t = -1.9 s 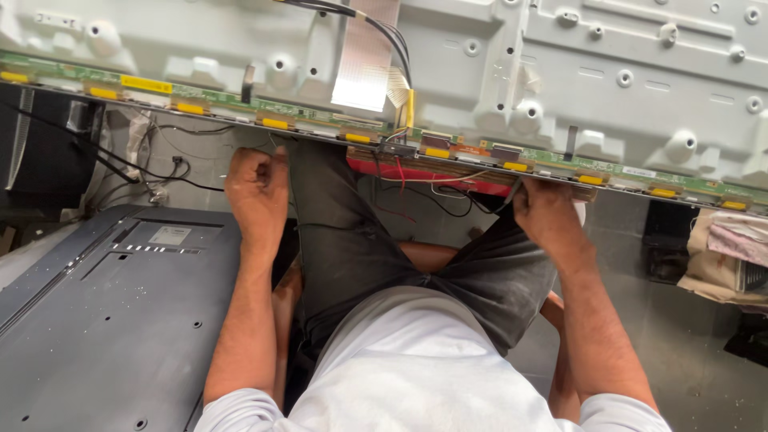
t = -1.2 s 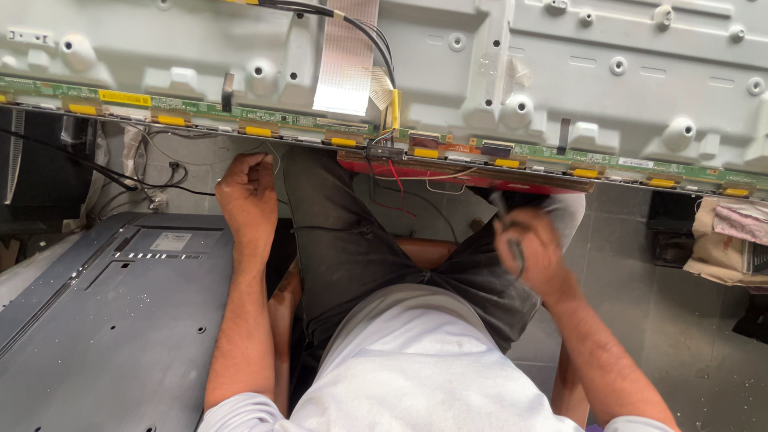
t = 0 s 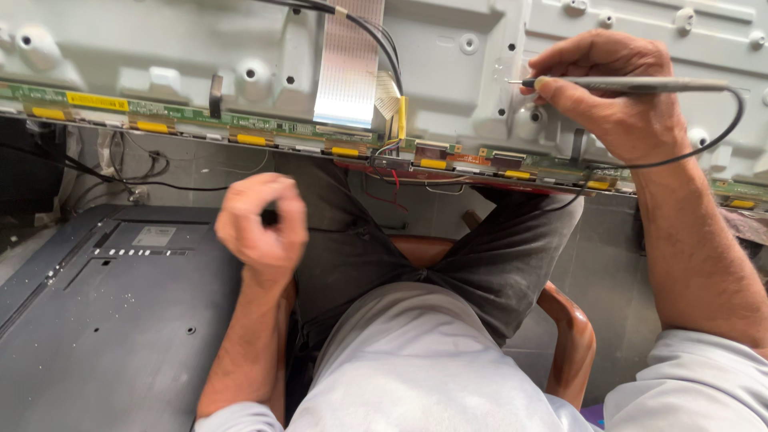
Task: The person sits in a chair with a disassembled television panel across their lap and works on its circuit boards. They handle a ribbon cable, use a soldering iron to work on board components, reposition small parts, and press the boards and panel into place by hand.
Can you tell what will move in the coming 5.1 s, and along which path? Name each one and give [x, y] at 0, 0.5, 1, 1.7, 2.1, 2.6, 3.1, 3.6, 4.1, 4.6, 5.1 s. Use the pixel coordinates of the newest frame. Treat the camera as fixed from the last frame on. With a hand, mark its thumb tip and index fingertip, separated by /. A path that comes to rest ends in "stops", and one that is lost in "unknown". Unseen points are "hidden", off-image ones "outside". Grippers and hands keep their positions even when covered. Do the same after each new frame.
gray soldering iron with black cord: [624, 84] [566, 23] outside outside outside outside outside outside outside outside outside
left hand: [292, 179]/[280, 183] [351, 159]/[340, 130] [350, 123]/[349, 87] [334, 114]/[328, 79] [274, 82]/[266, 38] [259, 45]/outside [227, 13]/outside outside [215, 19]/outside [183, 41]/outside [140, 36]/outside
right hand: [546, 85]/[544, 73] [445, 33]/[443, 43] outside/[458, 13] outside outside outside outside outside outside outside outside

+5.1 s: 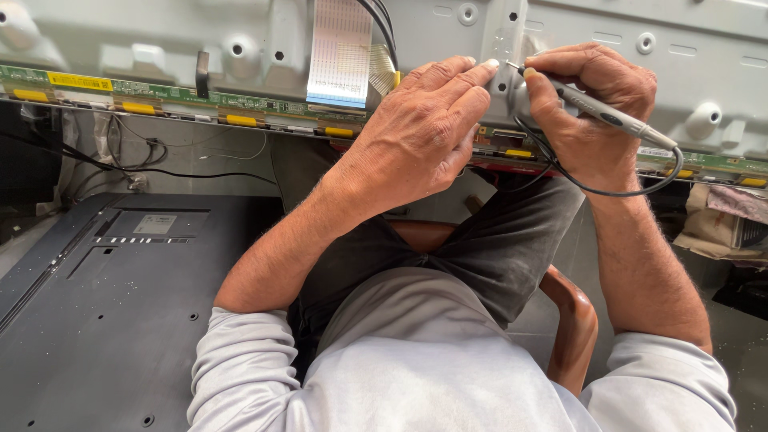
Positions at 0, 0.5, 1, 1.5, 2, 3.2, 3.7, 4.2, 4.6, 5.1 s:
gray soldering iron with black cord: [599, 109] [585, 122] [578, 130] [565, 144] [549, 160] [567, 182] [575, 223] [541, 246] [556, 338] outside
left hand: [466, 127]/[473, 106] [458, 136]/[468, 112] [454, 142]/[465, 117] [446, 153]/[456, 131] [445, 159]/[462, 128] [445, 167]/[461, 138] [466, 178]/[466, 144] [441, 274]/[450, 261] [458, 425]/[462, 414] outside
right hand: [537, 79]/[534, 71] [528, 90]/[524, 85] [522, 97]/[518, 92] [514, 109]/[508, 104] [504, 122]/[500, 117] [509, 140]/[504, 141] [518, 174]/[527, 160] [509, 199]/[510, 187] [540, 313]/[530, 282] outside

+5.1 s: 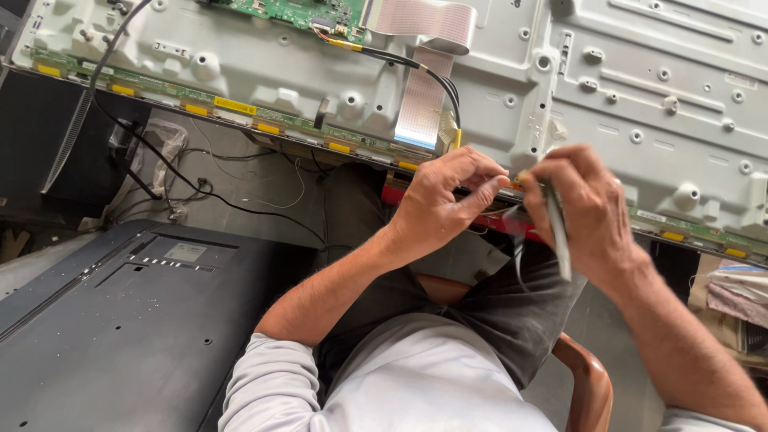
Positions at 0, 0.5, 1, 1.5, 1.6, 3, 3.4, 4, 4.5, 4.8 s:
gray soldering iron with black cord: [557, 228] [571, 217] [578, 237] [579, 242] [581, 237] [611, 160] [598, 150] [595, 149] stops
tiny white component: hidden [548, 160] [557, 195] [537, 218] [539, 211] hidden hidden hidden hidden hidden
left hand: [500, 188]/[502, 180] [520, 171]/[543, 163] [536, 203]/[552, 193] [530, 218]/[530, 220] [527, 219]/[524, 221] [520, 204]/[512, 202] [530, 191]/[529, 186] [547, 165]/[557, 145] [553, 152]/[560, 132] [558, 145]/[561, 123]
right hand: [531, 189]/[540, 174] [541, 185]/[565, 167] [558, 199]/[565, 195] [543, 222]/[557, 212] [546, 216]/[560, 207] [584, 139]/[590, 132] [573, 133]/[579, 128] [566, 129]/[578, 123] stops

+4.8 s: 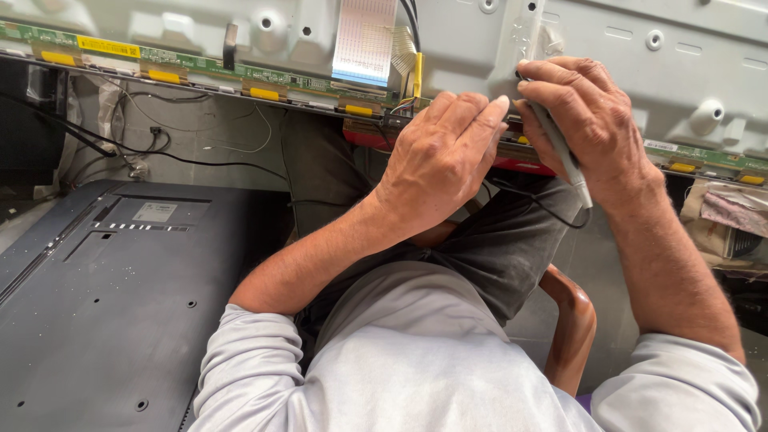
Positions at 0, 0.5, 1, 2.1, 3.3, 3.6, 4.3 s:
gray soldering iron with black cord: [557, 143] [582, 136] [600, 126] [622, 115] [611, 124] [618, 122] [629, 112]
left hand: [501, 134]/[503, 94] [503, 94]/[511, 46] [502, 92]/[511, 43] [512, 79]/[520, 33] [519, 75]/[525, 31] stops
right hand: [518, 108]/[529, 89] [529, 89]/[530, 67] [537, 94]/[542, 73] [549, 91]/[554, 69] [549, 88]/[554, 71] [550, 92]/[554, 76] [554, 89]/[564, 75]

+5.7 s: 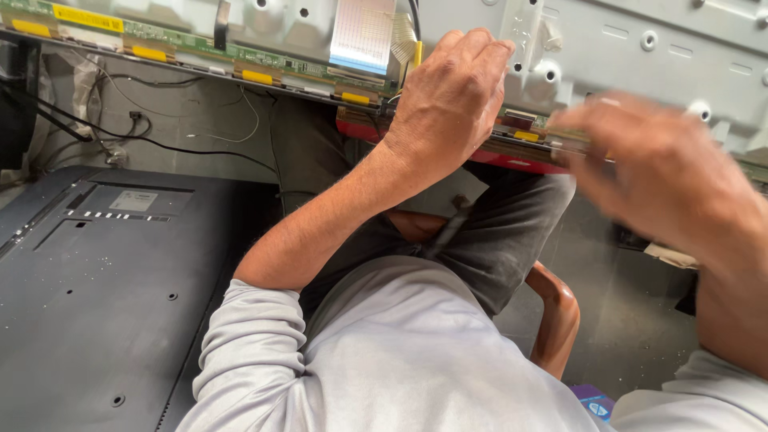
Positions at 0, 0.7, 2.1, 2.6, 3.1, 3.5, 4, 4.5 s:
left hand: [498, 84]/[507, 48] [467, 91]/[472, 30] [438, 88]/[441, 27] [418, 91]/[420, 35] [415, 93]/[417, 38] [418, 100]/[420, 44] [415, 114]/[417, 65] [415, 118]/[416, 68]
right hand: [566, 160]/[554, 135] [493, 88]/[494, 76] [468, 81]/[469, 69] [439, 91]/[450, 85] [452, 94]/[467, 86] [446, 96]/[446, 81] [435, 122]/[450, 117] [446, 124]/[461, 115]

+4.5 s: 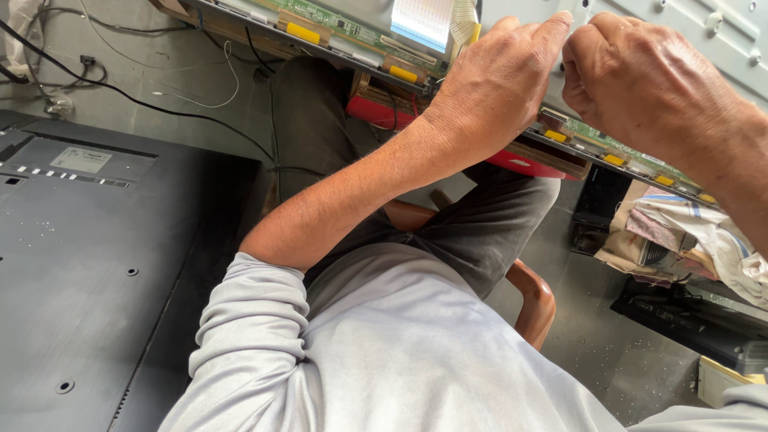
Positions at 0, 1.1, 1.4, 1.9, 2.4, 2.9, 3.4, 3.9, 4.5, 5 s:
left hand: [538, 66]/[560, 8] [522, 87]/[540, 54] [521, 91]/[536, 60] [558, 94]/[563, 84] [624, 132]/[634, 127] [665, 166]/[684, 161] [651, 139]/[679, 126] [669, 120]/[669, 105] [650, 117]/[659, 106] [669, 68]/[656, 59]
right hand: [573, 75]/[596, 65] [556, 99]/[579, 95] [559, 95]/[582, 91] [603, 87]/[613, 85] [675, 222]/[686, 221] [708, 253]/[732, 251] [715, 234]/[735, 229] [722, 216]/[737, 210] [703, 196]/[716, 189] [712, 174]/[713, 164]

